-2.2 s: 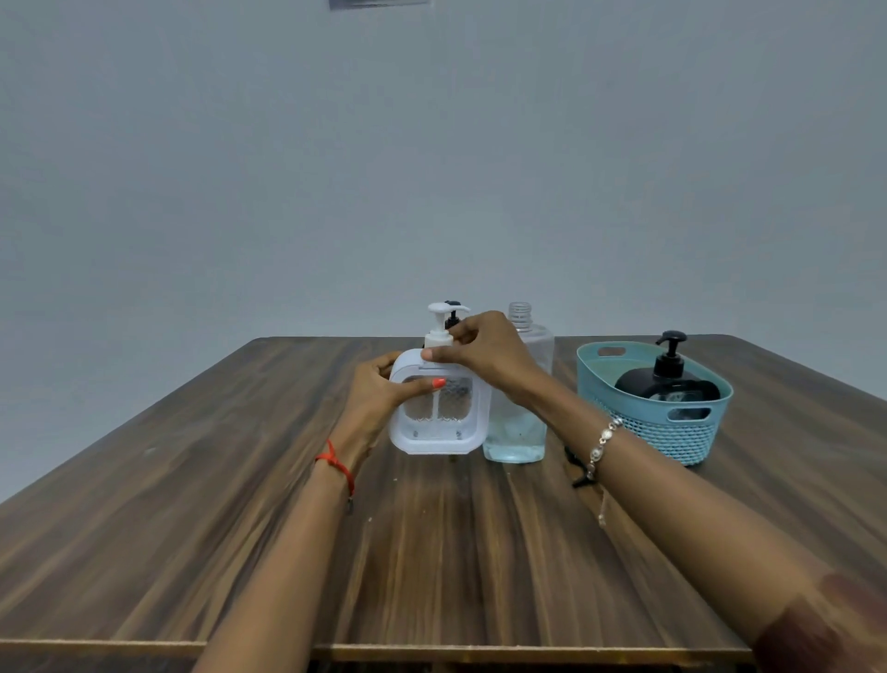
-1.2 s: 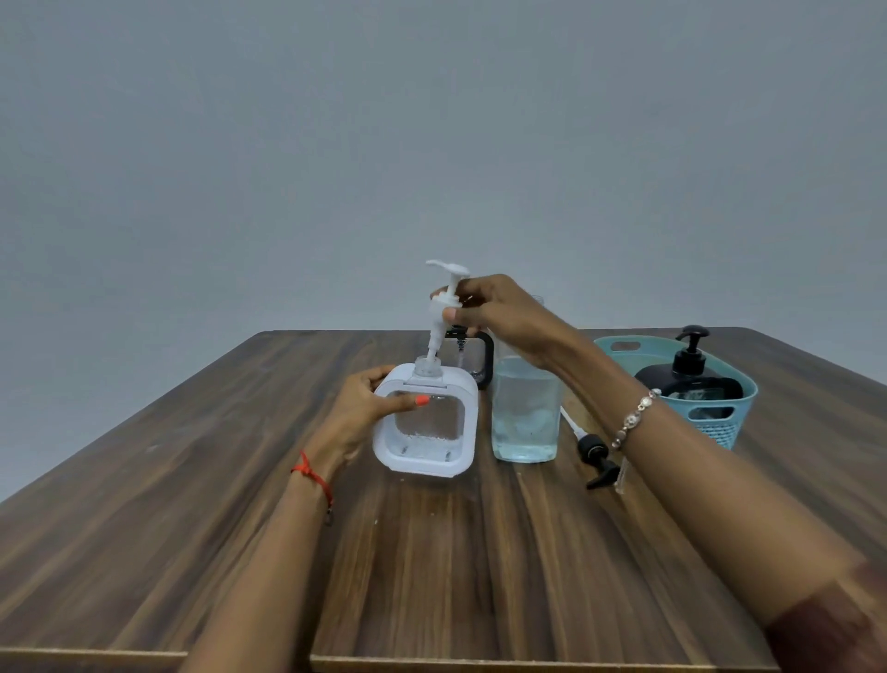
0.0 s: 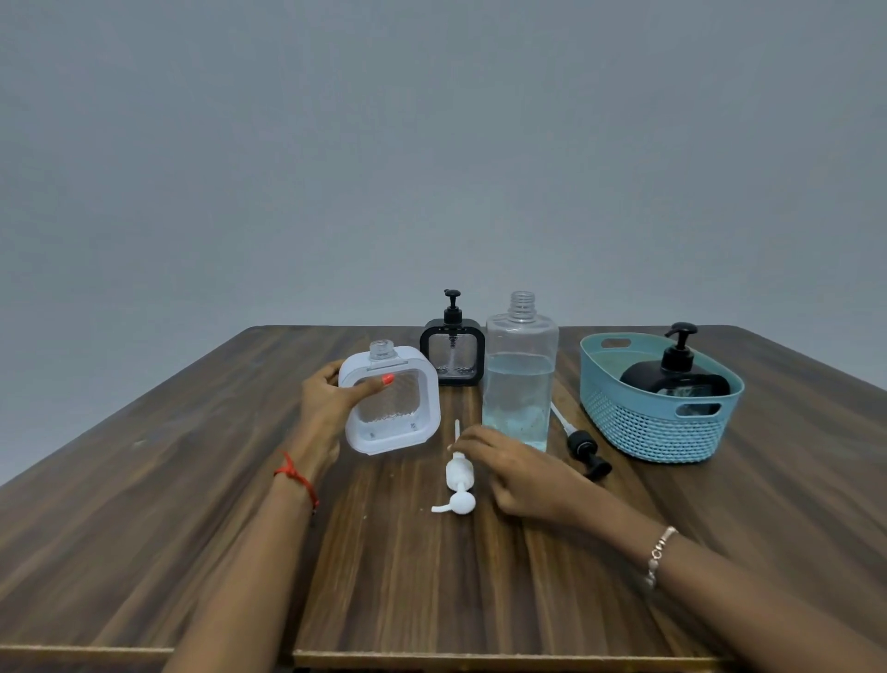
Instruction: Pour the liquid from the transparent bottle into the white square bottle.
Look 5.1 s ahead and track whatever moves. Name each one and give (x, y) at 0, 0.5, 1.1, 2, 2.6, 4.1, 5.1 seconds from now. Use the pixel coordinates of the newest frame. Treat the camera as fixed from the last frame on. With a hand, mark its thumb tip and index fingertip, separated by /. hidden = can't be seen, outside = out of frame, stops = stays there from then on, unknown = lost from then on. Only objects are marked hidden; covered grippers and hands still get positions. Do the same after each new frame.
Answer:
white square bottle: (391, 400) (409, 388) (414, 384) (421, 371) (430, 377) (435, 387) (437, 392)
tall transparent bottle: (518, 379) (519, 382) (514, 365) (531, 323) (539, 330) stops
left hand: (389, 377)/(368, 359) (408, 365)/(386, 352) (424, 366)/(397, 344) (438, 353)/(394, 329) (446, 357)/(403, 335) (453, 367)/(407, 343) (454, 373)/(410, 349)
right hand: (493, 467)/(451, 440) (496, 355)/(537, 312) (479, 348)/(523, 323) (490, 340)/(494, 279) (506, 347)/(495, 293) (522, 345)/(496, 294) (523, 349)/(497, 301)

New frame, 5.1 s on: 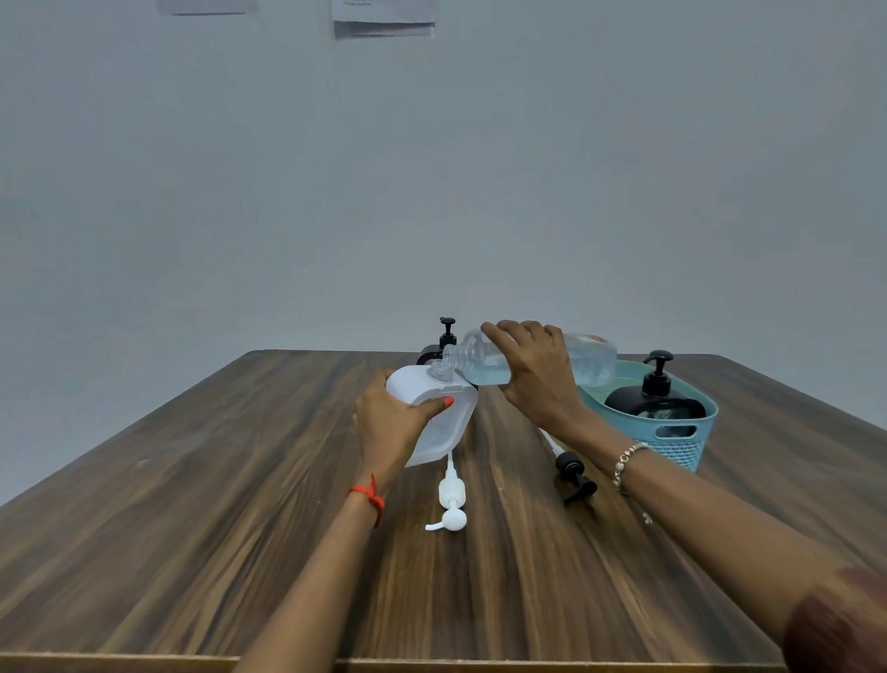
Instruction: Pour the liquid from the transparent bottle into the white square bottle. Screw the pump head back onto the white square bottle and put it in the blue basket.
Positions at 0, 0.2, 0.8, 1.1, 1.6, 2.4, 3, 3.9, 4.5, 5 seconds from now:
white square bottle: (432, 412) (434, 415) (434, 416) (434, 418) (434, 418) (431, 423) (425, 421) (404, 421) (391, 414) (411, 423)
white pump head: (452, 491) (452, 491) (452, 491) (452, 491) (452, 491) (452, 491) (452, 491) (452, 491) (457, 498) (499, 267)
tall transparent bottle: (531, 358) (532, 359) (534, 359) (535, 359) (534, 361) (529, 363) (519, 366) (507, 410) (513, 417) (513, 417)
left hand: (449, 394)/(408, 372) (450, 395)/(407, 374) (453, 398)/(409, 377) (453, 398)/(409, 376) (453, 400)/(408, 378) (448, 403)/(403, 382) (440, 398)/(398, 379) (414, 396)/(380, 381) (399, 389)/(363, 376) (420, 401)/(390, 385)
right hand: (513, 373)/(489, 328) (515, 373)/(489, 328) (519, 374)/(490, 329) (519, 374)/(491, 329) (515, 375)/(488, 328) (510, 379)/(483, 331) (490, 377)/(481, 323) (493, 394)/(509, 338) (459, 492)/(441, 494) (486, 266)/(490, 283)

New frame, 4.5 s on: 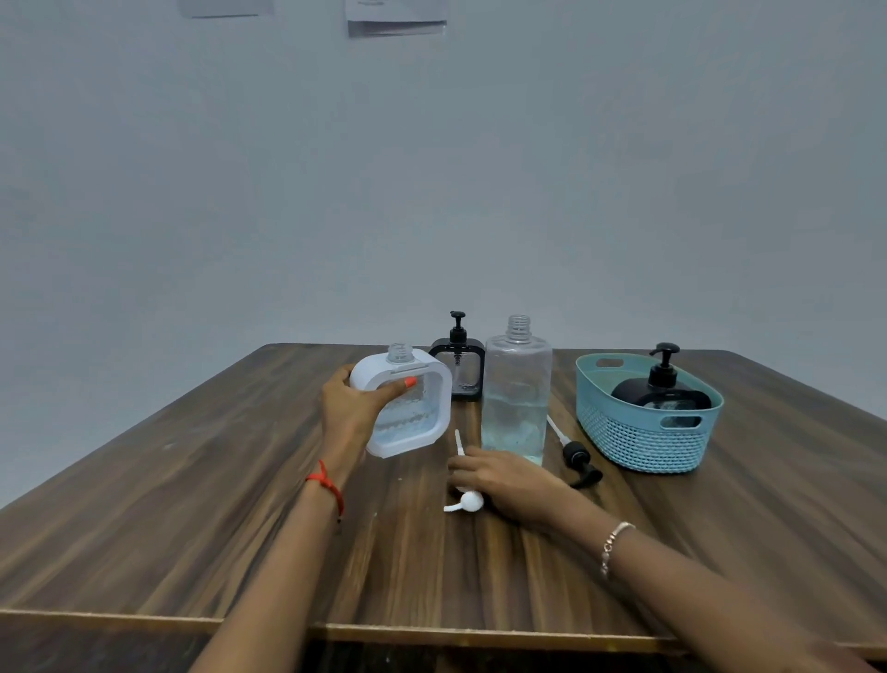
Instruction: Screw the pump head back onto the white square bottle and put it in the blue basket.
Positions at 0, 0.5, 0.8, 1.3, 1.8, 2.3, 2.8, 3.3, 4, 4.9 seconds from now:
white square bottle: (403, 402) (423, 411) (443, 414) (450, 410) (449, 410) (445, 412) (440, 415) (433, 416) (433, 417) (442, 420)
white pump head: (466, 483) (507, 261) (479, 272) (454, 341) (447, 347) (444, 349) (438, 351) (433, 353) (433, 351) (442, 352)
left hand: (411, 378)/(377, 365) (432, 389)/(403, 374) (451, 394)/(423, 374) (457, 386)/(431, 367) (454, 386)/(427, 370) (449, 388)/(423, 373) (444, 391)/(421, 374) (440, 390)/(414, 372) (442, 387)/(411, 372) (447, 392)/(422, 377)
right hand: (468, 478)/(451, 480) (496, 259)/(499, 276) (464, 274)/(473, 283) (428, 354)/(458, 361) (466, 347)/(457, 340) (447, 357)/(448, 339) (421, 355)/(434, 367) (427, 370)/(418, 356) (407, 364)/(437, 366) (422, 357)/(424, 353)

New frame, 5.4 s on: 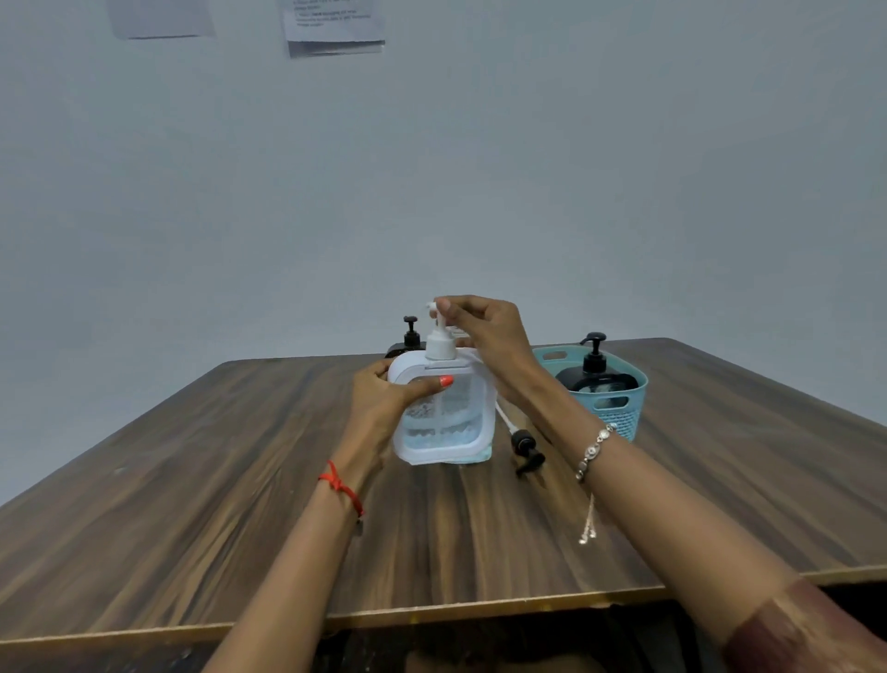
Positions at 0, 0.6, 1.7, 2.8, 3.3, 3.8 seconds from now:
white square bottle: (442, 407) (563, 360) (576, 348) (566, 366) (570, 366) (558, 369)
white pump head: (439, 341) (558, 293) (576, 313) (574, 349) stops
left hand: (448, 378)/(427, 363) (570, 335)/(547, 320) (580, 334)/(576, 330) (522, 366)/(523, 391) (568, 356)/(560, 369) (540, 288)/(538, 279)
right hand: (440, 301)/(433, 303) (584, 260)/(555, 279) (597, 320)/(582, 321) (586, 356)/(580, 356) (594, 360)/(581, 364) (567, 272)/(564, 259)

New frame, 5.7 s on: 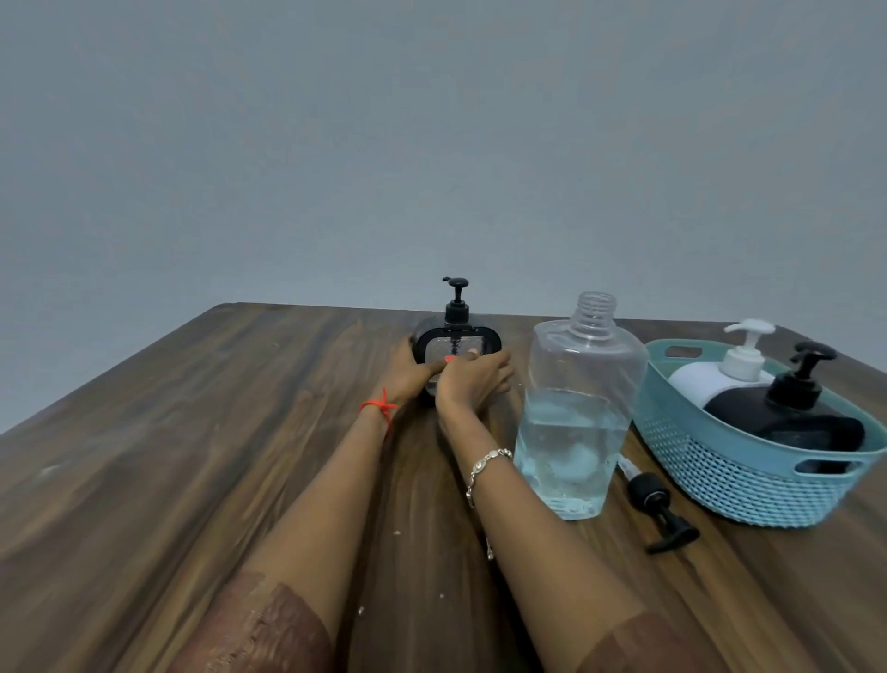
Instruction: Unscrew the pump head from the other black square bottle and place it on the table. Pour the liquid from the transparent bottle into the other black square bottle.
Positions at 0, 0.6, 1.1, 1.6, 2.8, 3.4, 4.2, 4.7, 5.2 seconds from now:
tall transparent bottle: (578, 412) (578, 412) (578, 412) (578, 412) (578, 412) (578, 412) (578, 412) (578, 422) (590, 362)
black square bottle: (456, 355) (402, 367) (436, 424) (456, 446) (408, 475) (365, 437) (389, 433) (433, 433) (455, 425)
black pump head: (456, 308) (422, 270) (455, 308) (477, 335) (579, 229) (484, 548) (500, 561) stops
left hand: (448, 363)/(422, 340) (402, 363)/(376, 324) (427, 437)/(420, 372) (445, 464)/(442, 392) (395, 493)/(394, 415) (355, 435)/(339, 397) (379, 433)/(368, 394) (432, 435)/(412, 385) (447, 423)/(427, 374)
right hand: (474, 353)/(509, 351) (368, 271)/(405, 285) (412, 331)/(438, 341) (456, 352)/(455, 323) (549, 217)/(555, 204) (506, 541)/(455, 525) (572, 474)/(531, 470) (554, 400)/(578, 351) (536, 358)/(585, 293)

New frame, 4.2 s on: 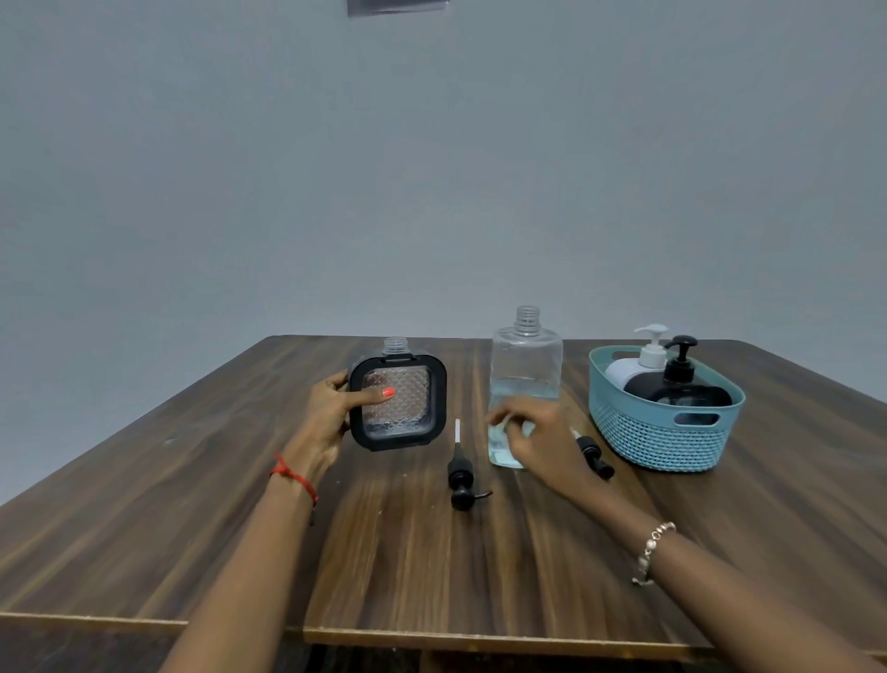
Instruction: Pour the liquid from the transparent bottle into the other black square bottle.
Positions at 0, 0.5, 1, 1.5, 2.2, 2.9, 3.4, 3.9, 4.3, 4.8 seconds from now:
tall transparent bottle: (525, 389) (525, 394) (527, 351) (560, 314) (557, 308) (552, 314) (551, 318) (551, 322) stops
black square bottle: (398, 400) (425, 398) (438, 390) (461, 377) (459, 380) (453, 386) (451, 393) (452, 399) stops
left hand: (391, 399)/(384, 375) (424, 397)/(412, 368) (433, 390)/(420, 358) (455, 379)/(442, 343) (455, 382)/(440, 347) (449, 388)/(435, 352) (447, 395)/(433, 359) (449, 401)/(436, 364) (448, 403)/(434, 365) (447, 408)/(432, 370)
right hand: (512, 419)/(486, 417) (504, 376)/(521, 346) (488, 348)/(520, 306) (522, 330)/(529, 273) (524, 331)/(519, 276) (519, 340)/(511, 283) (523, 342)/(511, 290) (526, 347)/(511, 295) stops

